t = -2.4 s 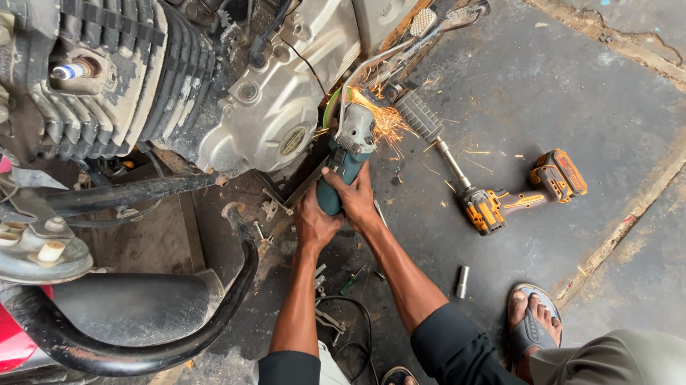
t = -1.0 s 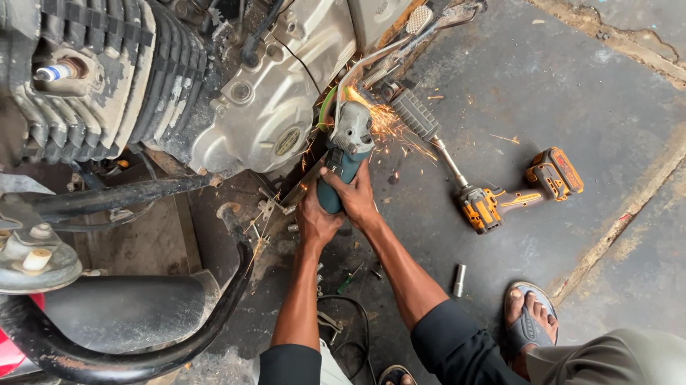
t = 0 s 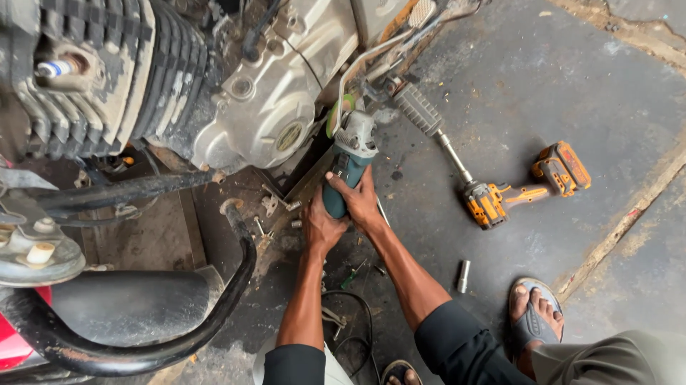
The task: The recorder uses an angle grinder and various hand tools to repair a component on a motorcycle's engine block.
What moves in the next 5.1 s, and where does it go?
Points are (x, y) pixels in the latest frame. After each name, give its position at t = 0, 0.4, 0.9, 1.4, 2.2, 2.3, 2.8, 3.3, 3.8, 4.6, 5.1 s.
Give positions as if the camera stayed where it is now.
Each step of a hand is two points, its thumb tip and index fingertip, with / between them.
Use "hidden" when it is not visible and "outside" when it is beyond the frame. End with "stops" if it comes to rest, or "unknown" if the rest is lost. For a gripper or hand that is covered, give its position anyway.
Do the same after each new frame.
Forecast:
teal angle grinder with green disc: (349, 158) (354, 156) (354, 152) (357, 147) (354, 142) stops
left hand: (348, 215)/(327, 182) (353, 213)/(330, 181) (360, 208)/(331, 178) (354, 204)/(330, 174) (351, 200)/(325, 168) (352, 201)/(325, 169) (351, 200)/(325, 164) (352, 200)/(327, 161) (353, 199)/(327, 160) (353, 198)/(326, 159) (353, 198)/(328, 164)
right hand: (328, 176)/(352, 150) (332, 173)/(353, 152) (335, 165)/(359, 144) (334, 161)/(355, 142) (330, 159)/(351, 137) stops

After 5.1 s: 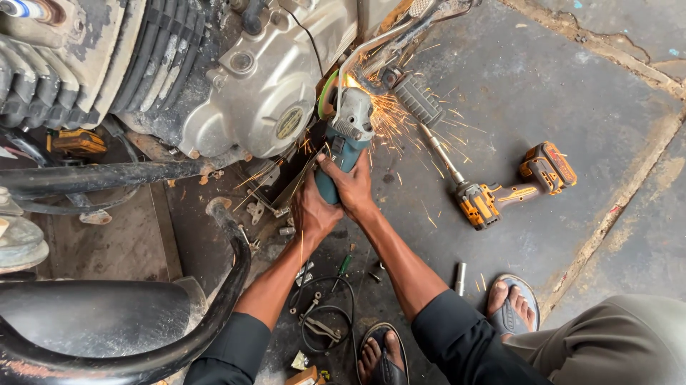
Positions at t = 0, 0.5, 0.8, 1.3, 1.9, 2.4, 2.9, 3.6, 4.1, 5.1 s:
teal angle grinder with green disc: (345, 142) (345, 142) (345, 143) (346, 142) (346, 142) (347, 143) (346, 143) (347, 144) (345, 145) (359, 183)
left hand: (343, 205)/(316, 169) (342, 206)/(313, 168) (343, 205)/(315, 168) (344, 205)/(318, 169) (344, 205)/(317, 163) (346, 204)/(319, 166) (345, 206)/(318, 162) (346, 203)/(318, 161) (346, 204)/(318, 164) (349, 244)/(324, 217)
right hand: (320, 158)/(341, 136) (320, 158)/(340, 137) (320, 158)/(342, 134) (321, 158)/(342, 136) (321, 157)/(341, 137) (321, 158)/(343, 134) (321, 157)/(343, 136) (323, 158)/(342, 136) (321, 158)/(342, 137) (346, 182)/(350, 180)

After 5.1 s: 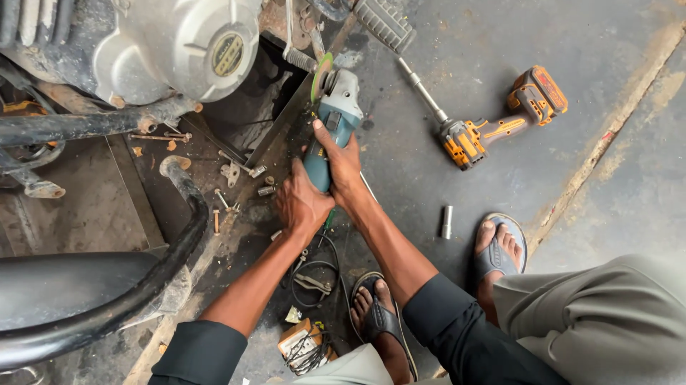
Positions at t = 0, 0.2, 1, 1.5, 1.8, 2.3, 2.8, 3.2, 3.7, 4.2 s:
teal angle grinder with green disc: (333, 125) (338, 122) (310, 101) (309, 97) stops
left hand: (330, 193)/(301, 166) (340, 192)/(306, 164) (317, 169)/(284, 138) (319, 173)/(280, 133) (319, 171)/(279, 130) (318, 168)/(283, 125) (321, 161)/(291, 131) (322, 163)/(289, 123) stops
right hand: (317, 123)/(323, 123) (320, 121)/(327, 119) (284, 117)/(306, 94) (281, 115)/(308, 87) (279, 115)/(307, 88) (282, 113)/(309, 88) stops

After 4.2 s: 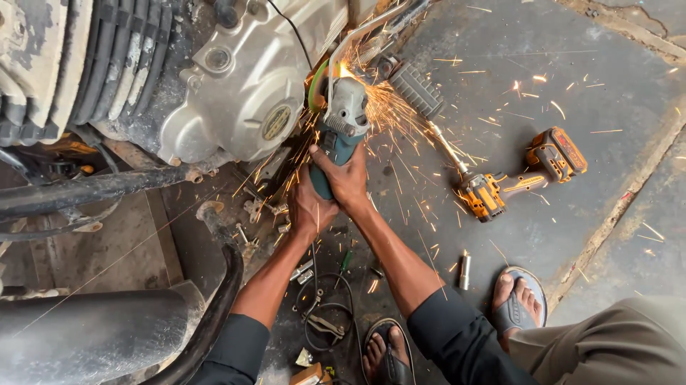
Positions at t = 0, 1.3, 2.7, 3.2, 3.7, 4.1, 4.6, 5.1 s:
teal angle grinder with green disc: (340, 135) (340, 131) (354, 178) (373, 169) (367, 186) (375, 185) (370, 190) (372, 191)
left hand: (343, 202)/(311, 157) (342, 197)/(314, 156) (351, 242)/(321, 212) (369, 242)/(341, 211) (365, 251)/(339, 220) (369, 247)/(345, 219) (370, 254)/(348, 225) (369, 251)/(351, 227)
right hand: (313, 149)/(338, 127) (313, 144)/(336, 123) (341, 177)/(343, 175) (374, 165)/(360, 171) (364, 180)/(358, 186) (358, 184)/(362, 184) (351, 194)/(371, 186) (353, 196)/(372, 186)

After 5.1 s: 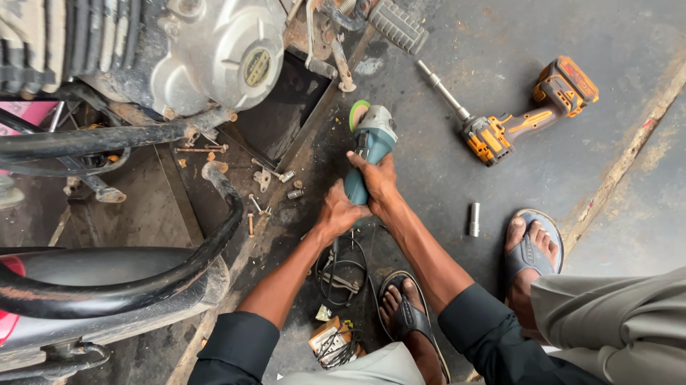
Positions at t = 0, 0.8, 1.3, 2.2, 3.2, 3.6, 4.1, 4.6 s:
teal angle grinder with green disc: (371, 150) (355, 139) (351, 139) (327, 166) (323, 169) (311, 162) (292, 97) (280, 59)
left hand: (373, 209)/(355, 188) (374, 200)/(347, 175) (366, 198)/(341, 180) (339, 227)/(315, 209) (347, 235)/(314, 202) (337, 225)/(306, 196) (308, 163)/(266, 129) (292, 138)/(253, 103)
right hand: (351, 155)/(371, 145) (343, 141)/(353, 138) (336, 133)/(342, 140) (310, 164)/(326, 164) (321, 166)/(330, 169) (292, 153)/(305, 164) (277, 78)/(286, 88) (259, 43)/(276, 54)

